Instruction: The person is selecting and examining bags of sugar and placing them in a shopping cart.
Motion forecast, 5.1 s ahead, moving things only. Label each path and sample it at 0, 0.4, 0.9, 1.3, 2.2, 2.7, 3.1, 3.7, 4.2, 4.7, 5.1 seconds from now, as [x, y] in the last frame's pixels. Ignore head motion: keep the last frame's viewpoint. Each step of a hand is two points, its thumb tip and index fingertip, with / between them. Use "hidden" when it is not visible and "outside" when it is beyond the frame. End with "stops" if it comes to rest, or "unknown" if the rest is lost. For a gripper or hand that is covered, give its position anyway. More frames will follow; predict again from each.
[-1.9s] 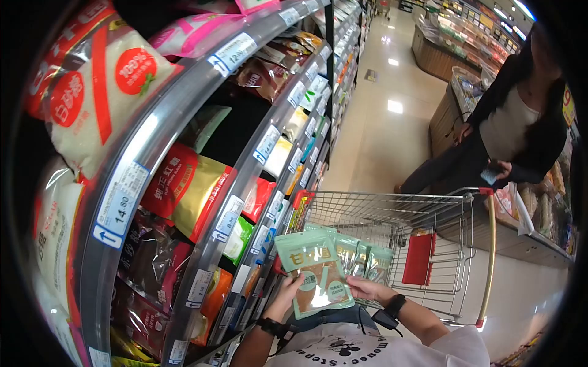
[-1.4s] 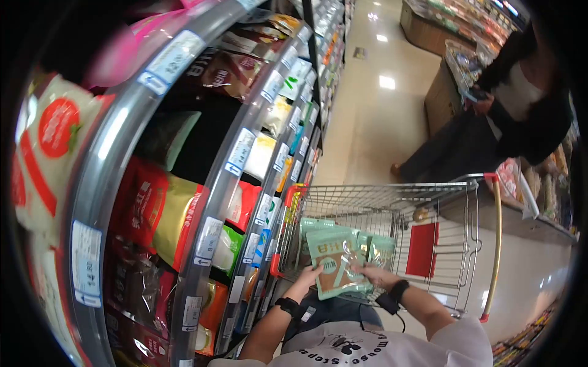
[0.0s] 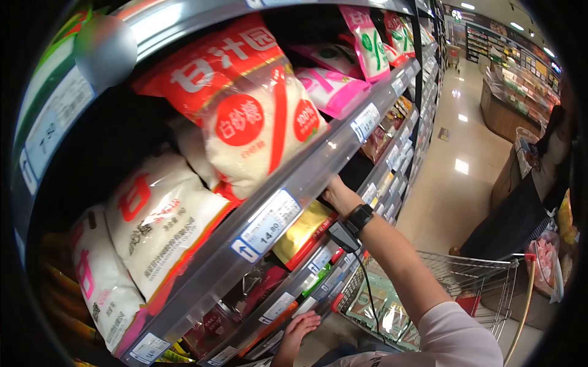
light green brown sugar pouch: hidden hidden [341, 172] [408, 262] [427, 301] [435, 302] [429, 309] [407, 311] [407, 320] [424, 314] [427, 315]
left hand: [306, 319]/[313, 314] [279, 335]/[285, 331] [282, 342]/[288, 334] [377, 298]/[386, 285] [418, 303]/[415, 293] [427, 308]/[424, 296] [418, 313]/[419, 308] [415, 305]/[420, 307] [398, 309]/[408, 311] [411, 318]/[413, 311] [415, 309]/[418, 309]
right hand: [316, 166]/[310, 169] [320, 154]/[315, 155] [345, 162]/[349, 169] [442, 295]/[443, 284] [441, 312]/[437, 308] [450, 313]/[445, 311] [445, 318]/[440, 316] [437, 313]/[434, 303] [435, 314]/[432, 308] [452, 303]/[443, 301] [456, 298]/[448, 297]

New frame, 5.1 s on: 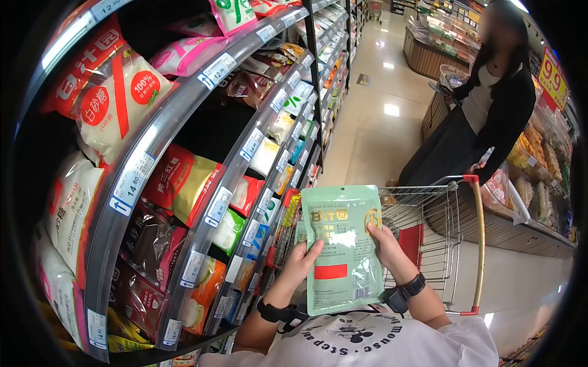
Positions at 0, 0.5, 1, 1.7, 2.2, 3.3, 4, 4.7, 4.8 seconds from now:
light green brown sugar pouch: [343, 249] [341, 236] [347, 235] [344, 228] [341, 209] [346, 218] [336, 212] [333, 207] [298, 208]
left hand: [319, 243]/[326, 243] [313, 231]/[320, 231] [318, 232]/[326, 233] [310, 226]/[318, 220] [316, 242]/[310, 211] [320, 251]/[314, 221] [310, 241]/[304, 217] [322, 255]/[315, 227] [315, 248]/[307, 227]
right hand: [370, 225]/[360, 226] [372, 225]/[362, 221] [376, 223]/[367, 222] [370, 201]/[364, 207] [373, 181]/[363, 182] [388, 191]/[375, 192] [365, 231]/[368, 196] [337, 233]/[341, 206] [318, 256]/[309, 232]

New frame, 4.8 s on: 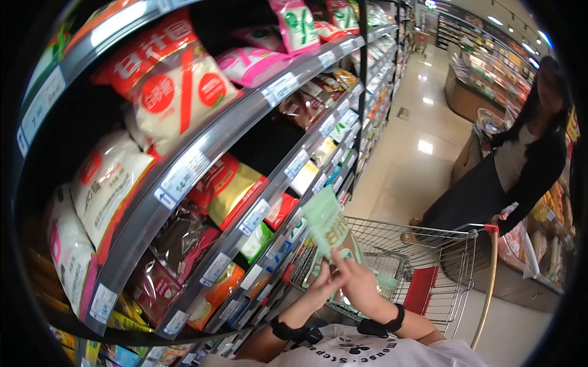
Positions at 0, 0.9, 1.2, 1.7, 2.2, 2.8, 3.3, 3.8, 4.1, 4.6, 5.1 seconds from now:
light green brown sugar pouch: hidden [350, 282] [350, 282] [350, 282] [350, 282] [350, 282] [354, 281] [354, 280] [361, 271] [366, 257] [363, 259]
light green brown sugar pouch: [333, 234] [301, 190] [279, 148] [243, 139] [251, 148] [249, 138] stops
left hand: [343, 274]/[338, 253] [268, 224]/[277, 210] [231, 271]/[234, 262] [211, 291]/[213, 283] [221, 283]/[222, 274] [274, 273]/[280, 272] [292, 303]/[295, 303] [298, 304]/[301, 303] [306, 292]/[310, 290] [348, 260]/[349, 256] [339, 247]/[344, 247]
right hand: [343, 281]/[339, 258] [336, 196]/[335, 186] [287, 137]/[284, 137] [243, 125]/[241, 126] [254, 133]/[255, 137] [382, 274]/[380, 274] [355, 289]/[359, 290] [356, 286]/[356, 288] [366, 279]/[365, 279] [381, 272]/[379, 268] [368, 280]/[367, 271]

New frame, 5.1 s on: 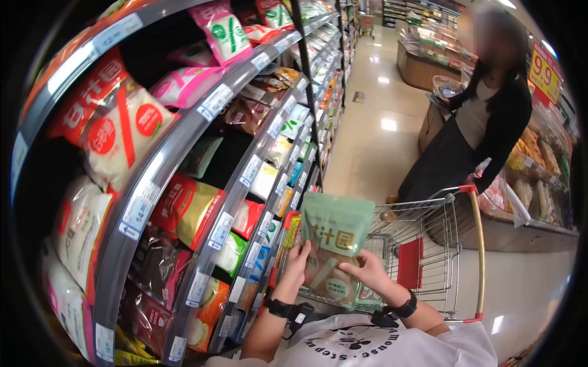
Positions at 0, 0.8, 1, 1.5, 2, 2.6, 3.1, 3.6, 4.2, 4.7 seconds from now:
light green brown sugar pouch: [333, 250] [309, 263] [309, 263] [311, 263] [304, 258] [313, 250] [324, 243] [223, 167] [209, 158] [215, 154]
left hand: [308, 243]/[314, 241] [288, 263]/[297, 265] [289, 267]/[300, 268] [299, 270]/[313, 271] [300, 264]/[314, 264] [285, 251]/[289, 251] [312, 262]/[313, 254] [209, 175]/[205, 169] [197, 160]/[195, 160] [225, 166]/[217, 146]
right hand: [342, 268]/[340, 260] [335, 266]/[339, 272] [334, 262]/[333, 263] [338, 260]/[335, 258] [330, 261]/[328, 251] [332, 275]/[333, 260] [354, 245]/[350, 234] [380, 243]/[371, 238] [390, 241]/[383, 239] [391, 242]/[386, 241]

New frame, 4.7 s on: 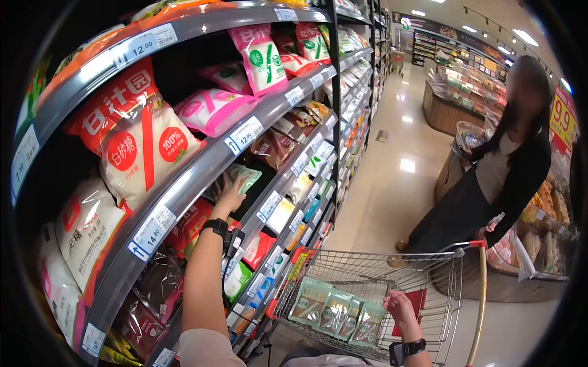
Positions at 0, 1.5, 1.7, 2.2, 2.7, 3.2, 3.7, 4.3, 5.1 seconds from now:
light green brown sugar pouch: [235, 182] [222, 180] stops
light green brown sugar pouch: [369, 325] [369, 325] [369, 325] [370, 321] [369, 320] [368, 304] [325, 286] [323, 304] [327, 309]
left hand: [244, 196]/[239, 174] [259, 212]/[260, 196] [296, 285]/[299, 277] [288, 342]/[289, 344] [281, 358]/[281, 361] [318, 319]/[318, 315] [323, 299]/[322, 291] [300, 295]/[304, 290] [305, 300]/[307, 297]
right hand: [396, 295]/[391, 293] [395, 316]/[390, 316] [388, 328]/[385, 329] [371, 322]/[377, 324] [362, 321]/[369, 321] [371, 305]/[371, 302] [320, 322]/[326, 300] [344, 311]/[343, 307] [349, 319]/[347, 316]

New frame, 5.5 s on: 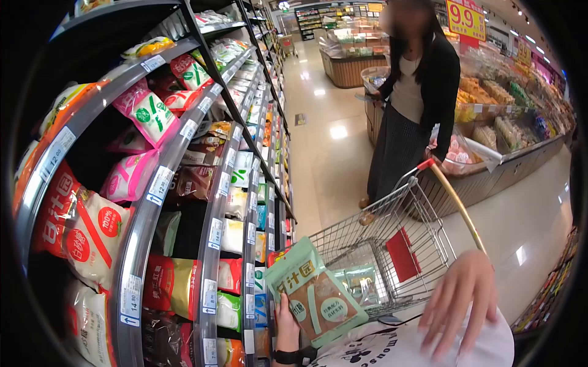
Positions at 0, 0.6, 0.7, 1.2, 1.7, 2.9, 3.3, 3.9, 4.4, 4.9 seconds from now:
light green brown sugar pouch: [315, 294] [304, 300] [302, 299] [299, 270] [301, 273] [307, 276] [310, 270] [284, 285] [296, 275] [315, 257]
left hand: [282, 295]/[289, 289] [273, 303]/[284, 295] [272, 300]/[285, 292] [286, 284]/[287, 275] [296, 288]/[289, 277] [300, 298]/[297, 287] [304, 293]/[301, 285] [265, 290]/[280, 277] [273, 269]/[292, 258] [288, 286]/[281, 279]
right hand: [489, 296]/[466, 315] [402, 281]/[366, 266] [405, 226]/[371, 206] [323, 274]/[318, 259] [327, 269]/[321, 263] [330, 270]/[326, 266] [329, 275]/[327, 270] [337, 305]/[318, 297] [350, 291]/[330, 272] [338, 261]/[336, 250]

